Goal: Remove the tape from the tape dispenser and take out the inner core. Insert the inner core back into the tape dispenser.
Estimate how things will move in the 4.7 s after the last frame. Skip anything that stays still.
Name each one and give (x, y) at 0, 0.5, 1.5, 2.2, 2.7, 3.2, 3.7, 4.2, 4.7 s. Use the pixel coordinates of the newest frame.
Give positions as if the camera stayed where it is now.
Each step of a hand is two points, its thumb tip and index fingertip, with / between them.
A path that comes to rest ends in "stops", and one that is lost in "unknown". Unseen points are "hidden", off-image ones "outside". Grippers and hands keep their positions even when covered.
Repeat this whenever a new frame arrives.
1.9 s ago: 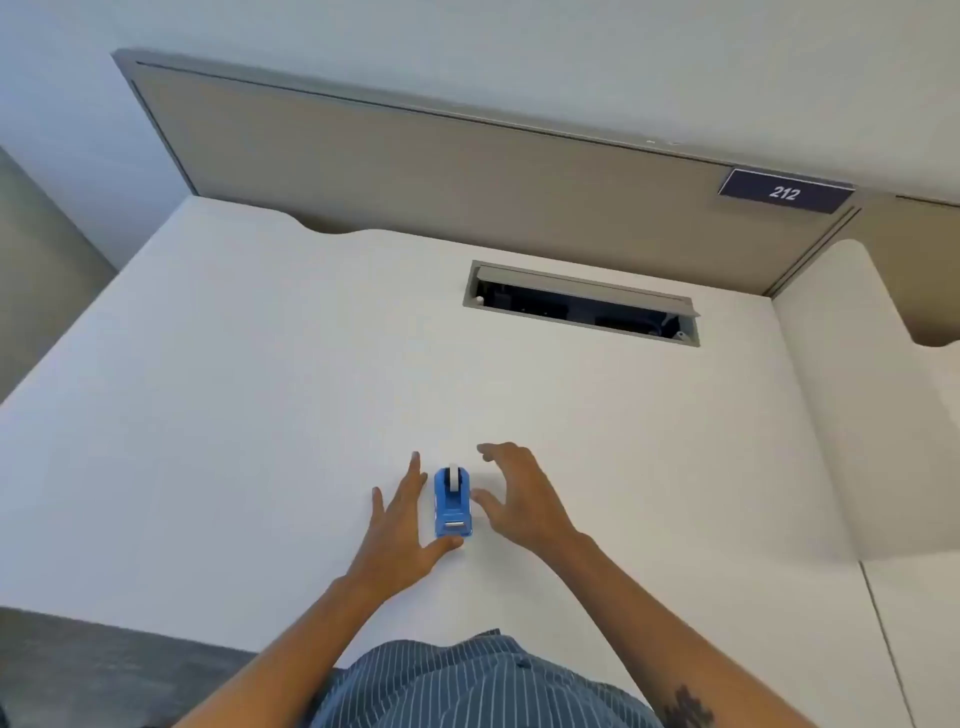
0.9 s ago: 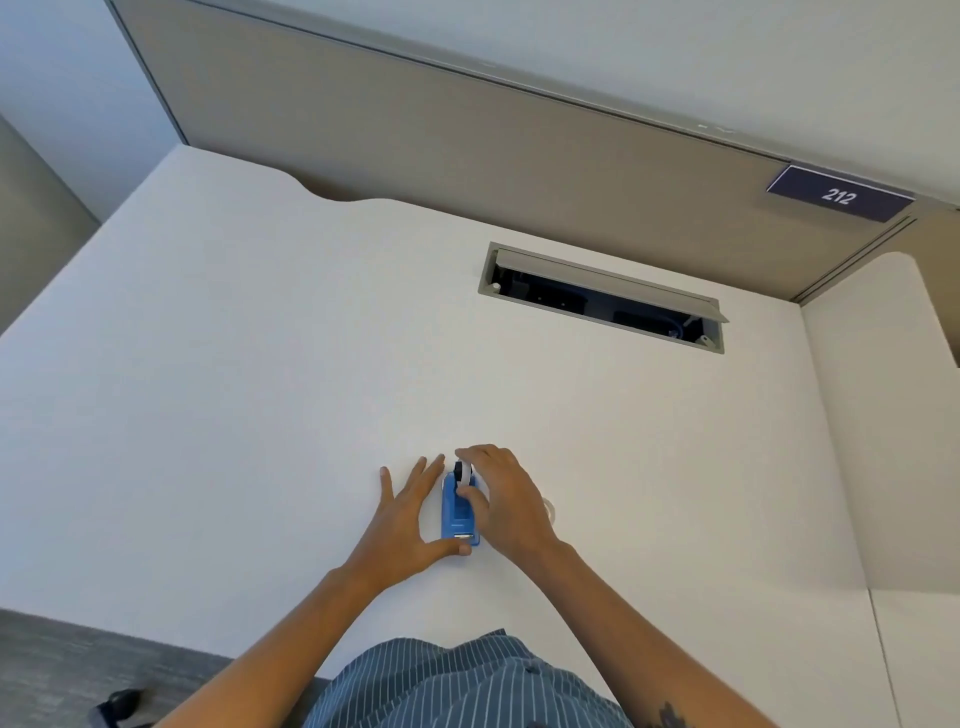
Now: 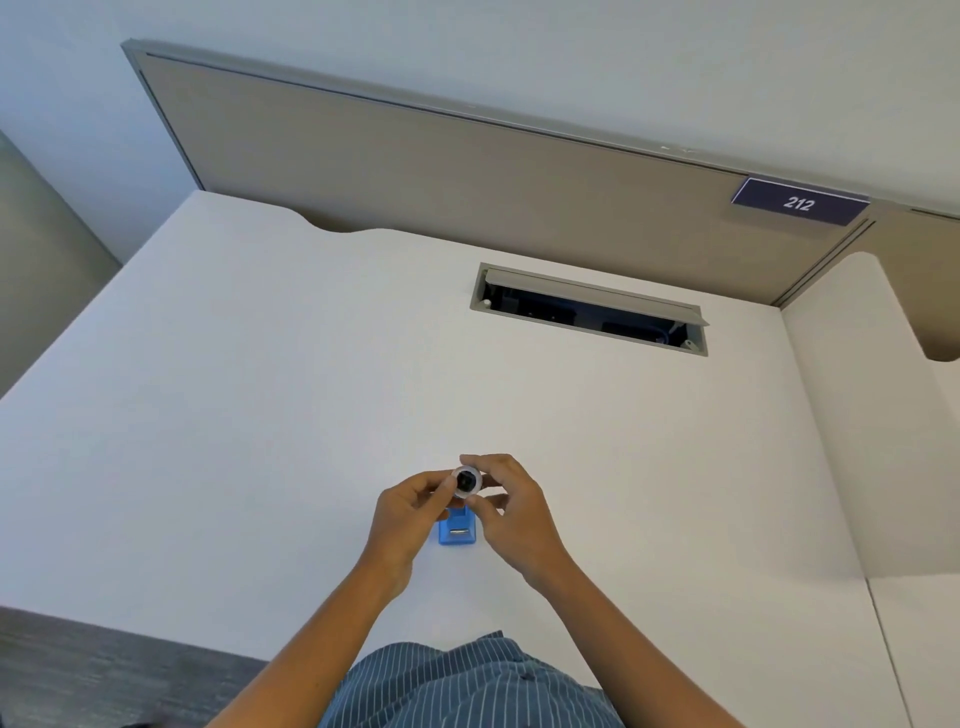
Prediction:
small white tape roll: (466, 480) (483, 498) (496, 492) (511, 446) stops
black inner core: (466, 480) (479, 497) (516, 487) (560, 480) (570, 478) (601, 478) (609, 488) (597, 492) (583, 495)
clear tape roll: (539, 506) (539, 506) (539, 506) (539, 506) (539, 506) (539, 506) (540, 510) (562, 491) (577, 492)
left hand: (452, 480)/(460, 474) (466, 495)/(474, 498) (488, 491)/(494, 488) (501, 443)/(504, 442) (513, 437)/(503, 438) (555, 528)/(545, 471) (549, 525)/(535, 495) (561, 492)/(551, 476) (577, 499)/(565, 476)
right hand: (474, 496)/(464, 457) (480, 505)/(478, 485) (521, 497)/(514, 484) (558, 492)/(563, 476) (566, 492)/(574, 477) (596, 484)/(602, 475) (601, 490)/(609, 485) (584, 498)/(592, 482) (585, 502)/(580, 483)

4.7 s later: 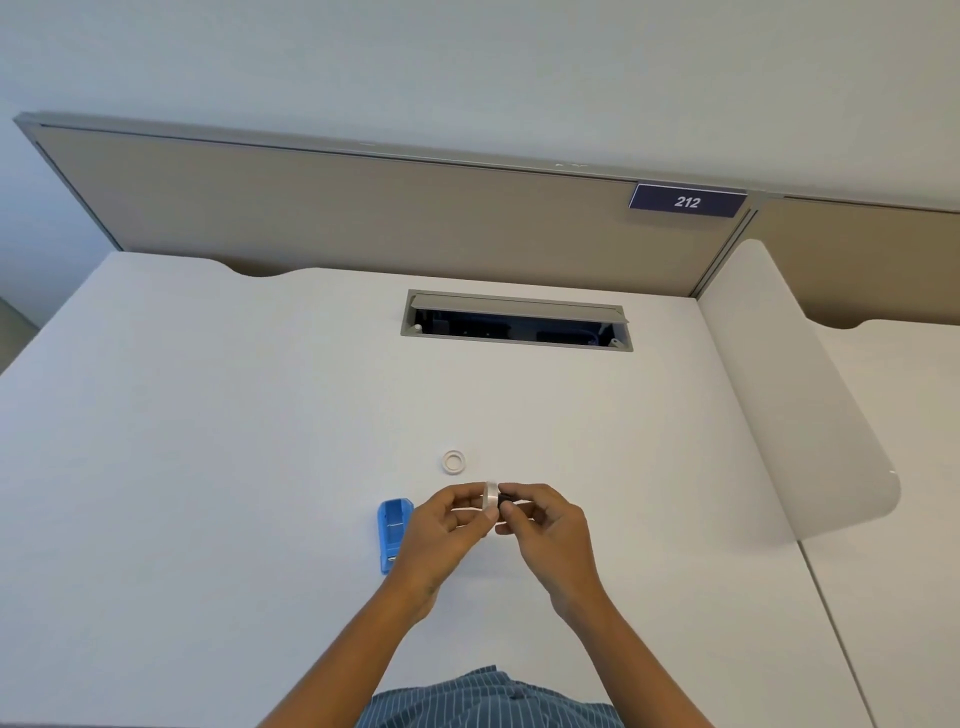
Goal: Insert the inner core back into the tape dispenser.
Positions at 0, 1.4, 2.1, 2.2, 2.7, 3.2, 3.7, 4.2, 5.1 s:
black inner core: (504, 500) (493, 514) (477, 524) (474, 522) (438, 525) (404, 513) (387, 509) stops
clear tape roll: (492, 498) (494, 513) (481, 525) (479, 523) (443, 520) (406, 506) (388, 501) stops
left hand: (497, 505)/(487, 484) (498, 527)/(490, 501) (487, 533)/(484, 513) (483, 533)/(479, 511) (451, 535)/(440, 506) (417, 532)/(403, 497) (350, 529)/(353, 498) (350, 530)/(354, 506) (355, 527)/(360, 504)
right hand: (508, 507)/(501, 489) (509, 520)/(497, 508) (490, 526)/(486, 516) (488, 526)/(482, 516) (447, 520)/(449, 517) (413, 513)/(417, 515) (393, 503)/(400, 516) (396, 510)/(401, 516) (396, 512)/(401, 517)

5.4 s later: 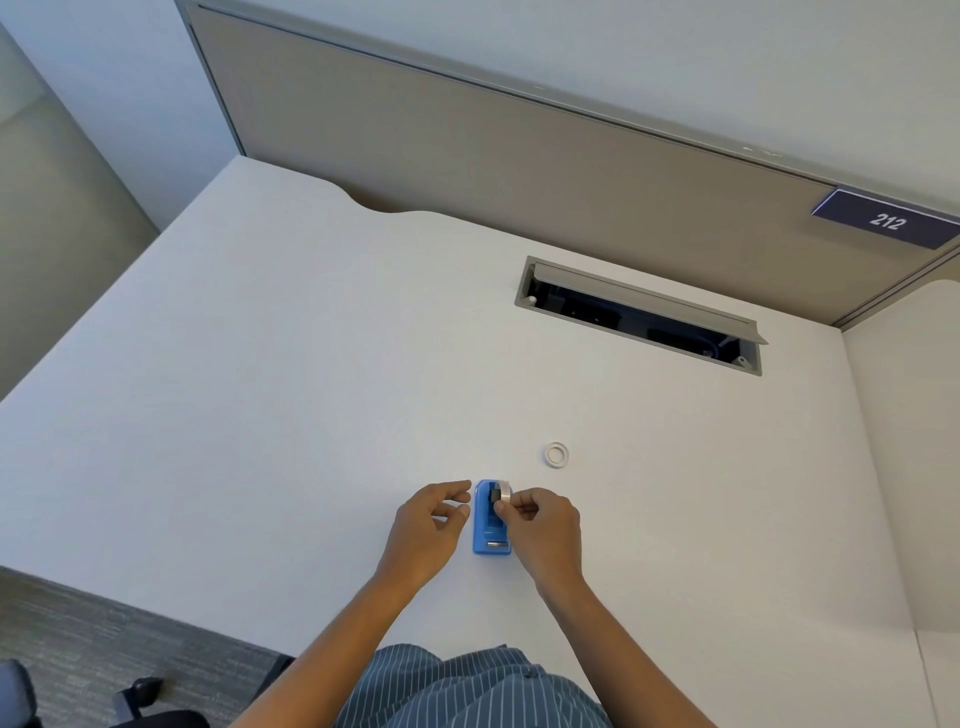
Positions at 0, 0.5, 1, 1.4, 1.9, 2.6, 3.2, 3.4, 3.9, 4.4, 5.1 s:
left hand: (460, 506)/(466, 481) (461, 505)/(468, 483) (474, 516)/(480, 490) (470, 515)/(476, 490) (470, 513)/(476, 490) (471, 515)/(479, 491) (474, 520)/(480, 494) (473, 519)/(480, 495) (489, 534)/(484, 495) (503, 541)/(487, 480) (501, 542)/(483, 478)
right hand: (504, 502)/(508, 510) (503, 499)/(508, 507) (505, 503)/(511, 483) (503, 502)/(501, 491) (504, 506)/(504, 488) (512, 496)/(507, 501) (498, 513)/(494, 488) (500, 510)/(493, 488) (510, 499)/(501, 496) (504, 509)/(495, 496) (511, 498)/(503, 499)

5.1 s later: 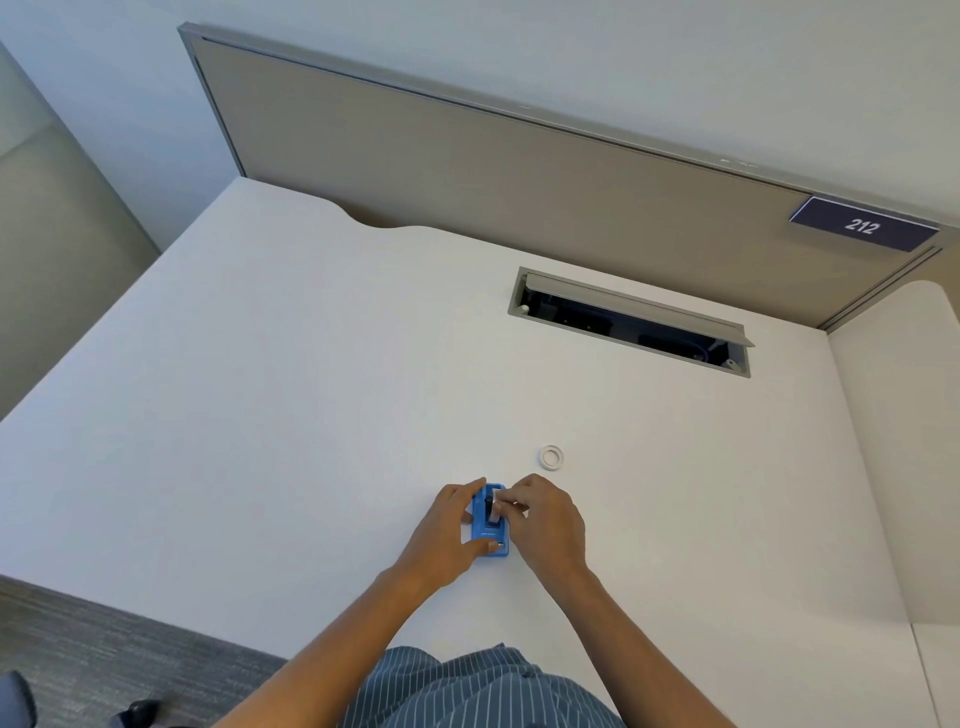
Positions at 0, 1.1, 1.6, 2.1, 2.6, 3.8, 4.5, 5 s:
right hand: (507, 499)/(499, 500) (499, 507)/(494, 493) (497, 511)/(493, 490) (505, 500)/(498, 496) (503, 503)/(497, 497) (501, 498)/(495, 490) (499, 542)/(498, 519) (503, 522)/(498, 510)

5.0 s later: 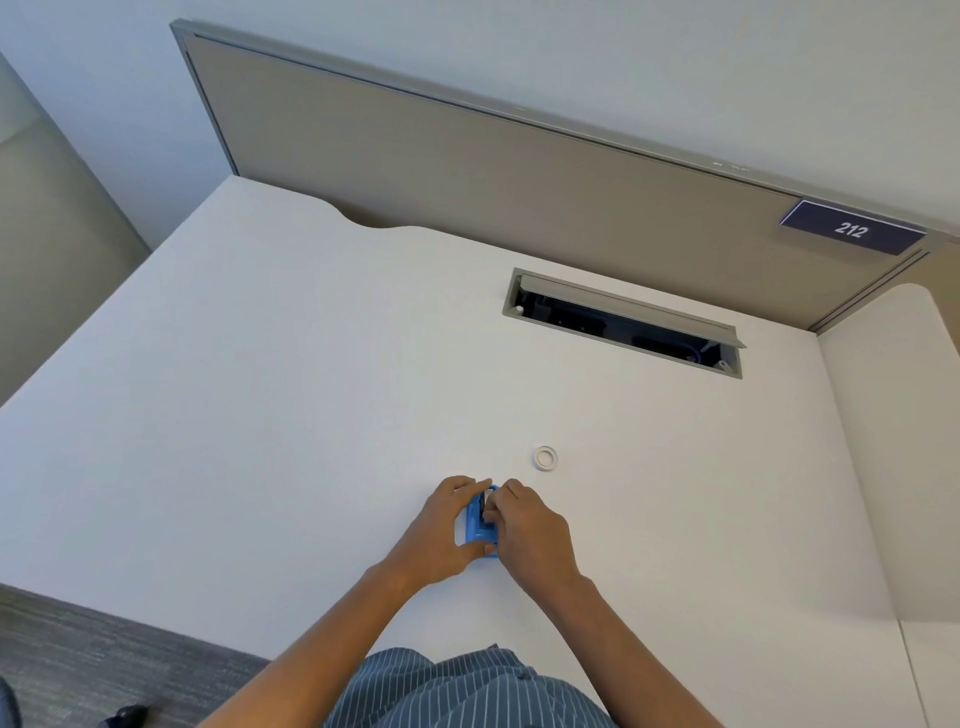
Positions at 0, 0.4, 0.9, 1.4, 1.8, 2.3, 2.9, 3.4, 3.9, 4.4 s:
left hand: (498, 546)/(486, 483) (481, 554)/(482, 481) stops
right hand: (498, 522)/(492, 511) (500, 526)/(495, 526) (499, 547)/(497, 544) (498, 551)/(496, 554) (499, 567)/(494, 572) (492, 578)/(489, 578) (493, 580)/(485, 564) (491, 564)/(498, 575) (490, 551)/(506, 566) (491, 548)/(506, 562)

